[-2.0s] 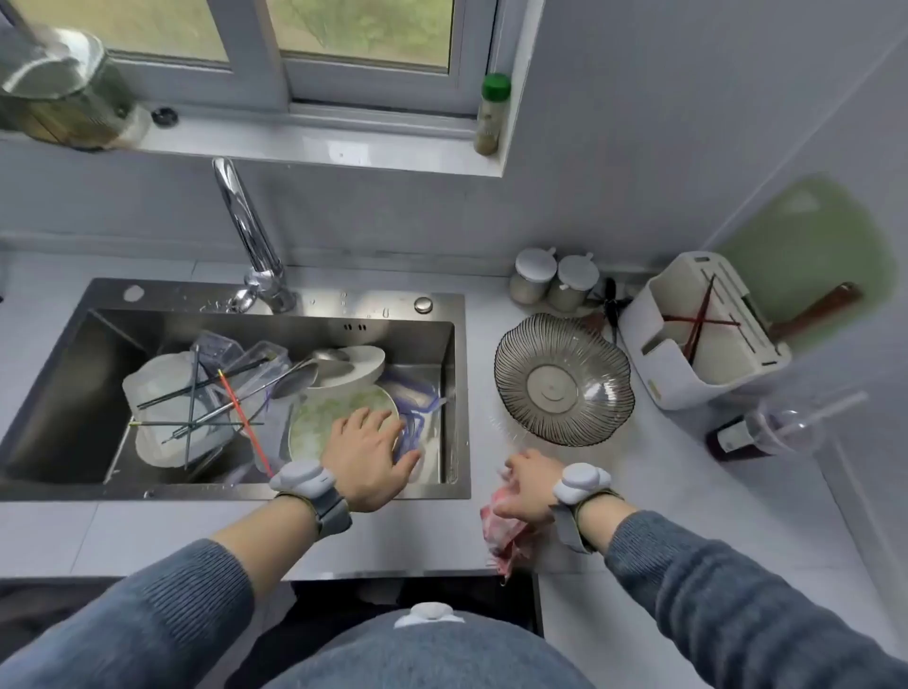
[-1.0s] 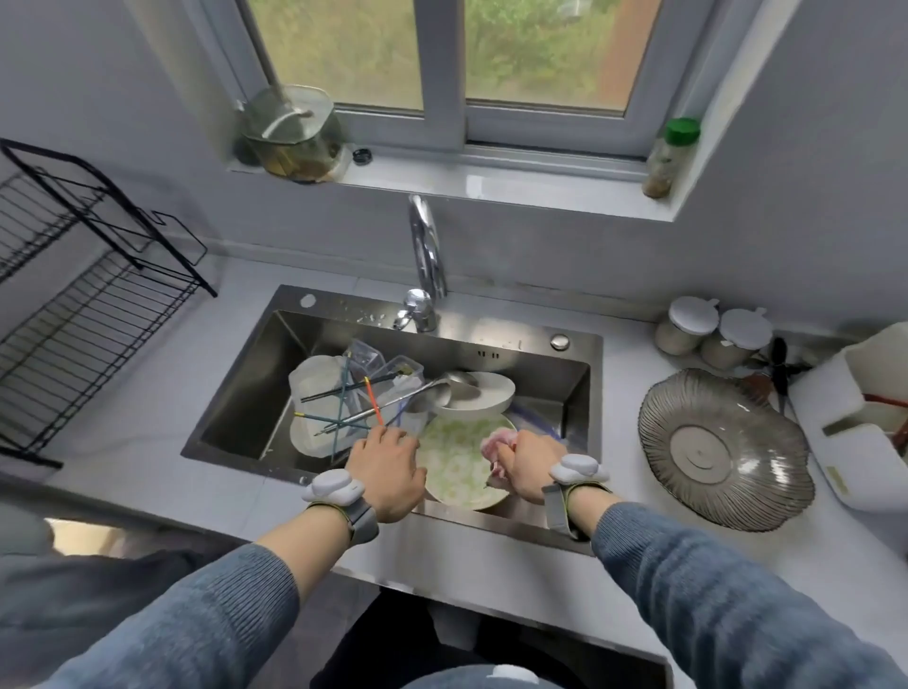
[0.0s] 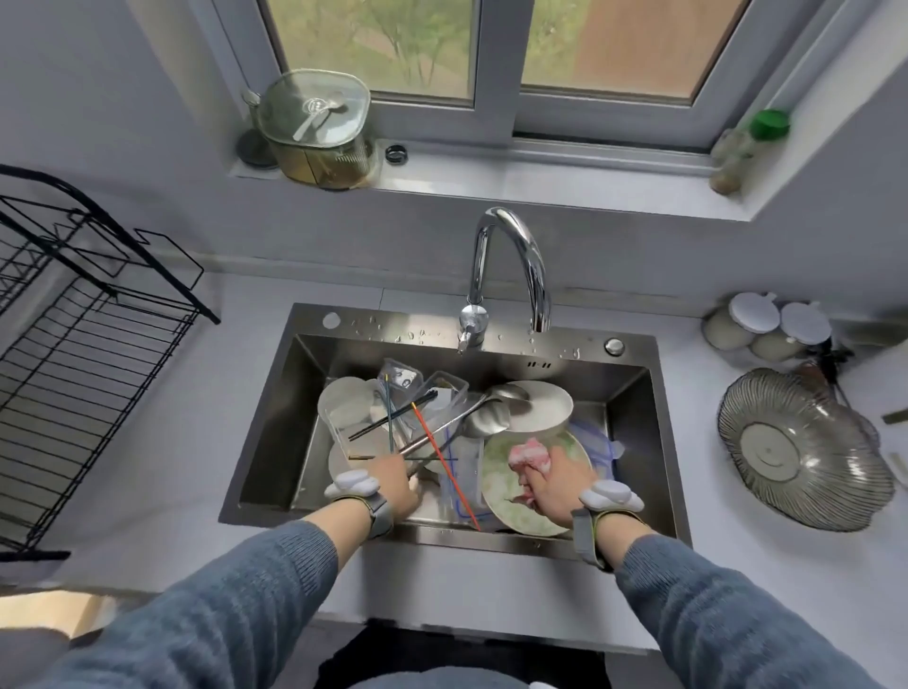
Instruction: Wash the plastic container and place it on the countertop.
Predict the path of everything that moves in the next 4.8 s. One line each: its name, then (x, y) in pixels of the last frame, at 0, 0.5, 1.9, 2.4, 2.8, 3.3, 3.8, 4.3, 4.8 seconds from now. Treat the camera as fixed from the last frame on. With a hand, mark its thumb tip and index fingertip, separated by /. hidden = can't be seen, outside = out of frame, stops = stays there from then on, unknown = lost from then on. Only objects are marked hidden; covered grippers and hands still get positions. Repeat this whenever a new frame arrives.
pink dishcloth: (528, 459) (521, 480) (518, 463) (505, 426) (520, 437) (502, 440) (476, 446) (470, 414) (483, 411)
pair of black chopsticks: (392, 416) (392, 416) (392, 416) (393, 414) (396, 388) (375, 399) (383, 388) (423, 365) (442, 361)
orange chopstick: (445, 465) (445, 465) (439, 467) (429, 475) stops
dark green chopstick: (397, 457) (426, 479) hidden hidden hidden hidden hidden hidden hidden
left hand: (418, 481)/(399, 479) (391, 475)/(379, 466) (413, 471)/(419, 464) (423, 427)/(423, 417) (429, 408)/(422, 410) (400, 426)/(392, 425) (387, 434)/(393, 404) (402, 367)/(398, 343) (434, 342)/(445, 324)
right hand: (525, 464)/(547, 462) (519, 486)/(541, 485) (515, 467)/(538, 469) (503, 430)/(527, 431) (515, 439)/(534, 437) (499, 442)/(513, 445) (472, 445)/(486, 447) (465, 416)/(482, 423) (482, 412)/(499, 419)

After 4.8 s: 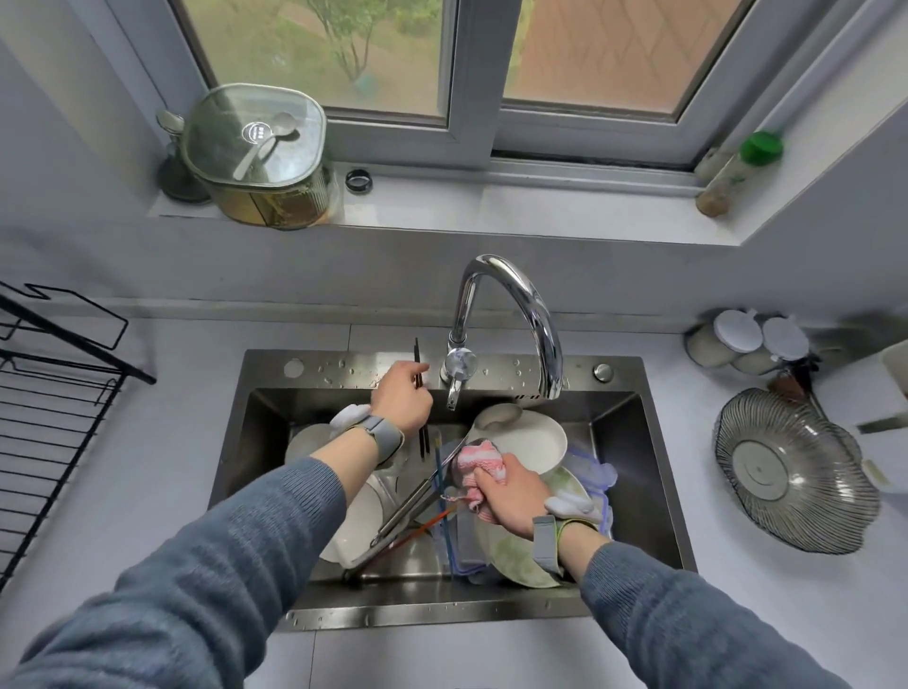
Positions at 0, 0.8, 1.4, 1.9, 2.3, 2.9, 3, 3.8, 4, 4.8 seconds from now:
pink dishcloth: (478, 465) (486, 493) (464, 481) (481, 488) (504, 493) (502, 477) (503, 476) (474, 475) (468, 477) (439, 466)
clear rectangular plastic container: (423, 457) (423, 457) (423, 457) (399, 455) (384, 457) (407, 474) (411, 477) (416, 474) (417, 477) (429, 493)
pair of black chopsticks: (421, 398) (327, 533) (361, 508) stops
left hand: (418, 391)/(426, 367) (289, 509)/(294, 516) (357, 459)/(343, 446) (383, 449)/(367, 462) (368, 455)/(359, 469) (416, 466)/(380, 440) (425, 470)/(387, 442) (442, 479)/(397, 436) (442, 475)/(401, 395) (441, 487)/(432, 452)
right hand: (479, 468)/(496, 470) (483, 497)/(499, 495) (460, 486)/(478, 484) (478, 494)/(489, 484) (496, 503)/(498, 512) (498, 493)/(506, 492) (500, 487)/(511, 484) (478, 464)/(502, 467) (466, 469)/(486, 472) (440, 476)/(434, 485)

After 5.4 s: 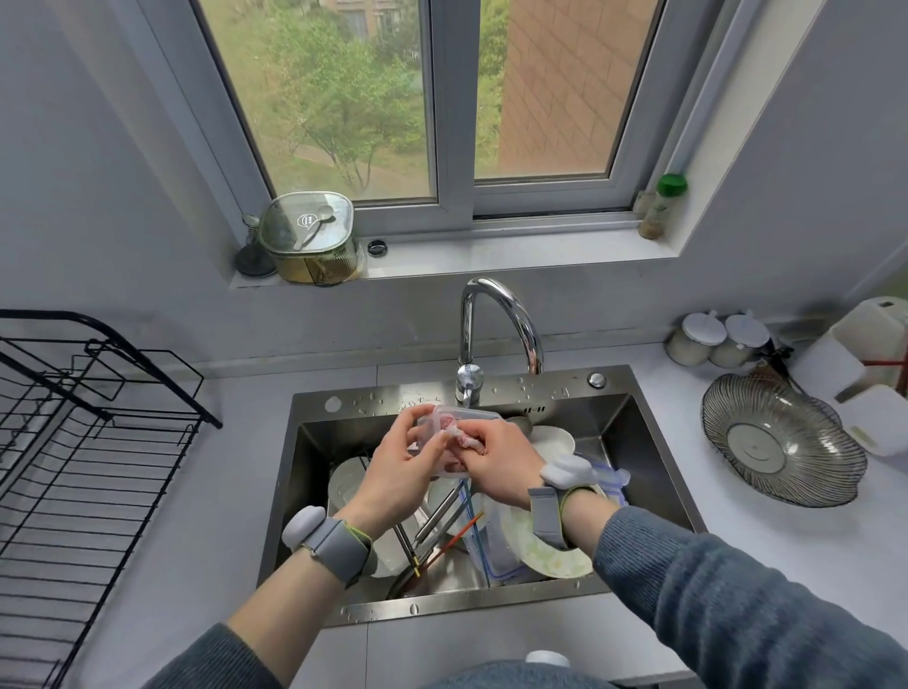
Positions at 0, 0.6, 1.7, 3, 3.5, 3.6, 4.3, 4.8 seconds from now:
pink dishcloth: (454, 436) (446, 430) (457, 432) (453, 435) (495, 414) (510, 411) (484, 402) (498, 410)
clear rectangular plastic container: (454, 433) (448, 433) (452, 431) (445, 437) (438, 438) (435, 438) (429, 442) (434, 426)
left hand: (448, 430)/(442, 408) (442, 437)/(445, 406) (447, 429)/(446, 407) (429, 424)/(426, 409) (389, 413)/(398, 407) (388, 417)/(396, 411) (443, 437)/(418, 446) (420, 419)/(415, 440)
right hand: (458, 443)/(447, 451) (445, 431)/(448, 451) (450, 436)/(445, 420) (463, 427)/(457, 416) (509, 400)/(507, 399) (524, 396)/(520, 396) (491, 406)/(489, 389) (496, 407)/(488, 384)

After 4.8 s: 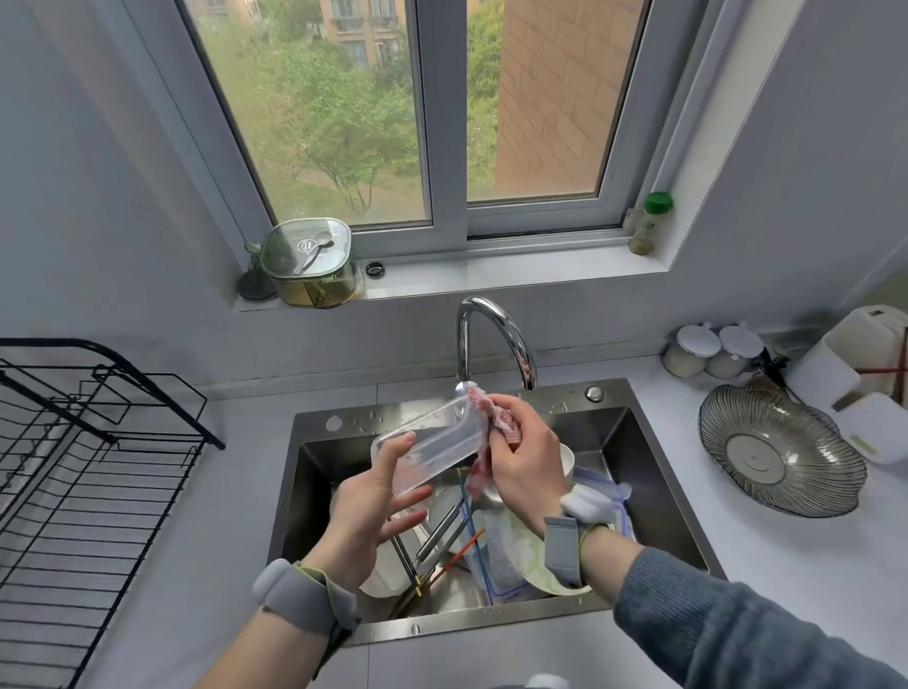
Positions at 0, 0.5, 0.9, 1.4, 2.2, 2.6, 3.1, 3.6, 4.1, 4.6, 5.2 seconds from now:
pink dishcloth: (492, 426) (464, 418) (458, 444) (457, 450) (525, 419) (476, 430) (461, 454) (452, 480) (450, 467) (467, 482) (451, 508)
clear rectangular plastic container: (430, 443) (440, 427) (450, 438) (454, 444) (463, 459) (457, 471) (452, 476) (453, 470) (443, 479) (451, 504) (448, 508)
left hand: (415, 436)/(411, 457) (430, 421)/(472, 461) (436, 427)/(479, 470) (439, 434)/(482, 468) (472, 490)/(437, 468) (475, 509)/(439, 444) (465, 514)/(437, 447) (462, 507)/(440, 444) (456, 513)/(437, 449) (470, 530)/(448, 461) (459, 549)/(440, 470)
right hand: (490, 423)/(482, 400) (478, 439)/(456, 404) (473, 467)/(443, 436) (479, 467)/(450, 444) (524, 418)/(511, 405) (467, 443)/(468, 429) (460, 464)/(440, 450) (457, 488)/(435, 482) (426, 478)/(420, 479) (470, 483)/(469, 477) (439, 518)/(428, 527)

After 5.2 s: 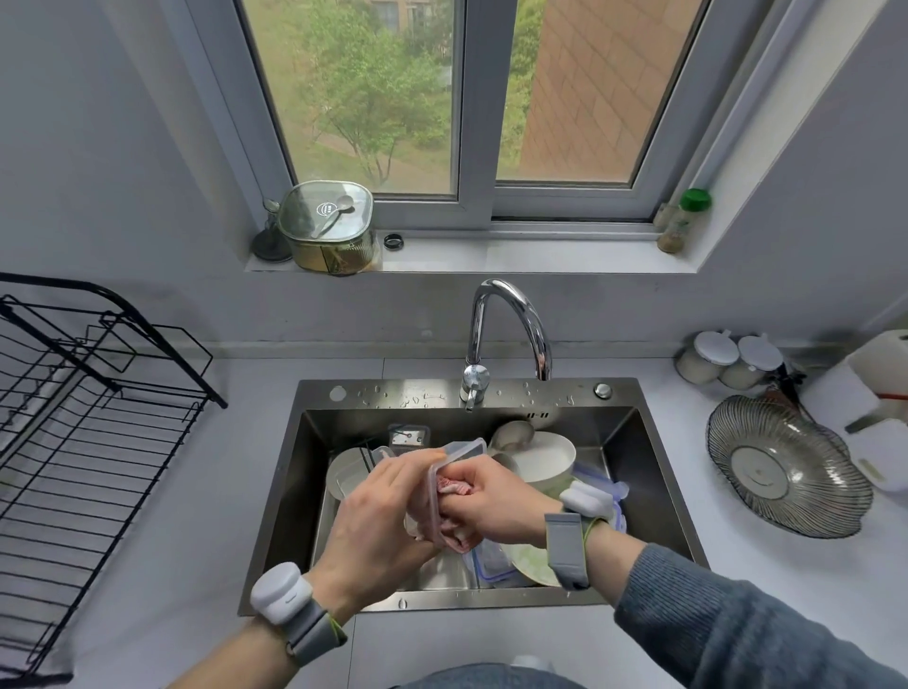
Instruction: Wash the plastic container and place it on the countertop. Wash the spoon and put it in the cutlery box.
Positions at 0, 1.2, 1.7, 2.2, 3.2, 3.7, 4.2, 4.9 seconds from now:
pink dishcloth: (453, 492) (452, 560) (498, 578) (550, 589) (582, 538) (578, 546) (571, 526) (463, 468)
clear rectangular plastic container: (448, 492) (207, 541) (224, 525) stops
steel ladle spoon: (456, 487) (456, 487) (456, 487) (456, 487) (480, 464) (492, 448) (510, 434) (509, 451)
left hand: (458, 534)/(446, 453) (234, 572)/(156, 590) (256, 556)/(180, 544) (498, 564)/(486, 540) (444, 516)/(426, 517) (462, 466)/(456, 493) (471, 460)/(479, 483) (465, 481)/(474, 496)
right hand: (440, 501)/(428, 508) (446, 552)/(453, 558) (487, 576)/(500, 574) (554, 601)/(563, 592) (585, 523)/(593, 524) (583, 544)/(593, 545) (578, 532)/(571, 522) (475, 469)/(465, 464)

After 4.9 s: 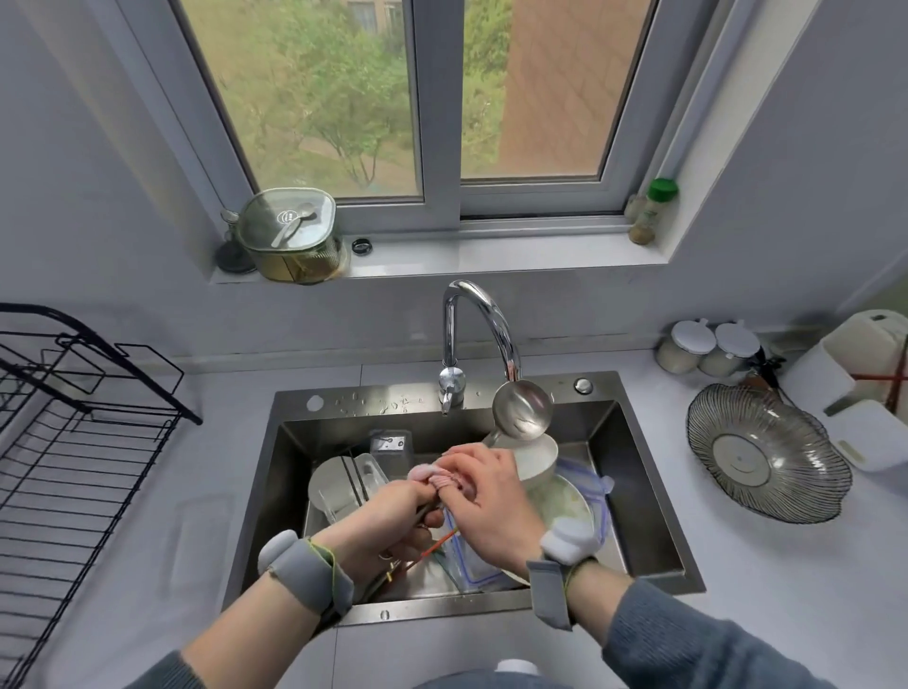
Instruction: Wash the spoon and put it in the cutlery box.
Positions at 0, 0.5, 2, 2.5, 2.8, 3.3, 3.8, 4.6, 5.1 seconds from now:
pink dishcloth: (433, 476) (523, 422) (518, 417) (549, 392) (542, 391) (424, 452) (416, 450) (536, 428) (445, 509)
steel ladle spoon: (468, 459) (484, 473) (461, 469) (460, 445) (462, 448) (446, 461) (457, 440) (497, 482) (481, 484)
left hand: (435, 489)/(444, 504) (438, 497)/(465, 519) (413, 508)/(421, 486) (392, 493)/(410, 452) (393, 489)/(411, 453) (414, 491)/(421, 465) (421, 474)/(430, 474) (444, 513)/(465, 545) (445, 514)/(448, 554)
right hand: (444, 477)/(435, 471) (557, 424)/(541, 404) (543, 417)/(522, 407) (565, 402)/(550, 406) (547, 397)/(540, 402) (442, 473)/(420, 453) (430, 466)/(410, 449) (569, 428)/(553, 408) (459, 495)/(433, 497)

